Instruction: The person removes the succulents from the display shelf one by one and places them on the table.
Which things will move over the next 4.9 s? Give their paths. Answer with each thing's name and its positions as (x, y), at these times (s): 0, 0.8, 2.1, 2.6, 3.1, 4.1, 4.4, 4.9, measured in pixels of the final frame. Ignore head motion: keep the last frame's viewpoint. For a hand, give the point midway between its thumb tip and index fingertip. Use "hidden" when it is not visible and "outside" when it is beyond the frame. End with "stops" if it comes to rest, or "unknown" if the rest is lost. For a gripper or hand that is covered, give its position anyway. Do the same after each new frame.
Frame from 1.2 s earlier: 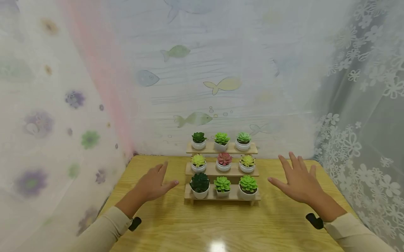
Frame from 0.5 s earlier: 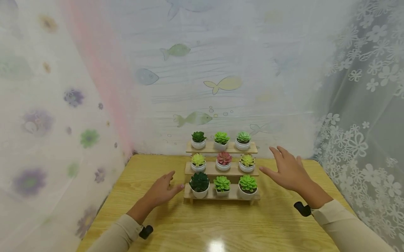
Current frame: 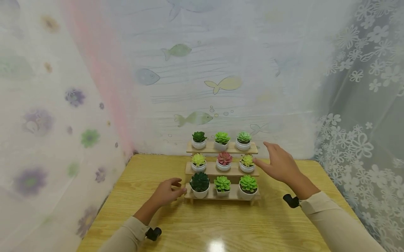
pale mint succulent in round white pot: (244, 141) (244, 141) (246, 140) (243, 144) (236, 151) (220, 180) (210, 193) (195, 205)
right hand: (257, 151) (246, 142) (242, 146) (240, 149) (234, 154) (217, 181) (209, 195) (192, 207)

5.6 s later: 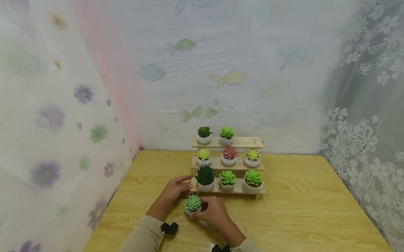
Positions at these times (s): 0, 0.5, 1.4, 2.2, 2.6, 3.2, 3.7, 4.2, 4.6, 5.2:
right hand: (191, 208) (189, 209) (193, 207) (198, 199) (203, 187) (207, 170) (211, 158) (215, 149) (220, 142) (225, 135)

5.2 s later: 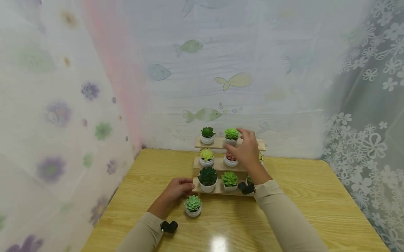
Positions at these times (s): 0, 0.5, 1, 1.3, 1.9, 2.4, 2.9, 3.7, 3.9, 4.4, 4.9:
bright green succulent in square white pot: (231, 137) (231, 137) (232, 137) (231, 137) (232, 136) (233, 138) (233, 145) (230, 156) (229, 161) (223, 176) (217, 190)
right hand: (228, 137) (229, 135) (230, 136) (230, 136) (230, 135) (232, 138) (232, 144) (227, 157) (226, 162) (221, 176) (215, 190)

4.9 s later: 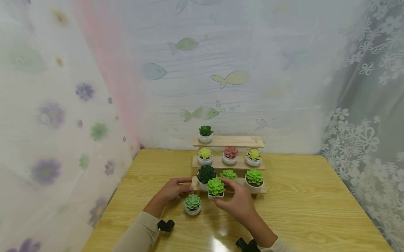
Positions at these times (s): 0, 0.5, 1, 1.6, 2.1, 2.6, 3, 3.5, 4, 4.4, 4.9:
bright green succulent in square white pot: (216, 188) (214, 196) (213, 201) (212, 203) (210, 204) stops
right hand: (214, 188) (214, 197) (212, 202) (210, 204) (208, 205) (208, 205) (208, 205) (208, 205) (209, 204) (209, 203) (211, 197)

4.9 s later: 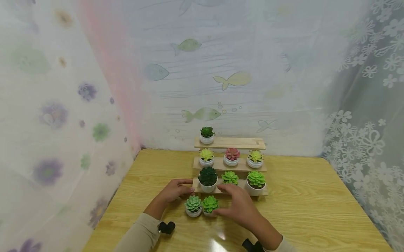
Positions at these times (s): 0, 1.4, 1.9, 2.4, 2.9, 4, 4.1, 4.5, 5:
right hand: (213, 198) (215, 157) (211, 150) (212, 145) (209, 144) (202, 139) stops

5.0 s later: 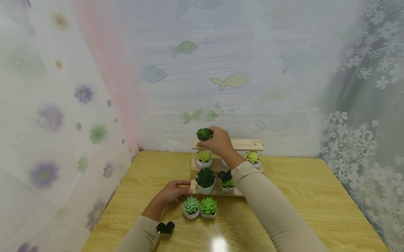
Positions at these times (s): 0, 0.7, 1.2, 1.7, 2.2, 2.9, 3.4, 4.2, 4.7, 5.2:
small dark green succulent in round white pot: (205, 137) (211, 147) (219, 156) (224, 167) (228, 179) (232, 195) (230, 201) (228, 206) stops
right hand: (200, 137) (206, 151) (213, 160) (218, 170) (222, 182) (226, 197) (225, 204) (222, 208) stops

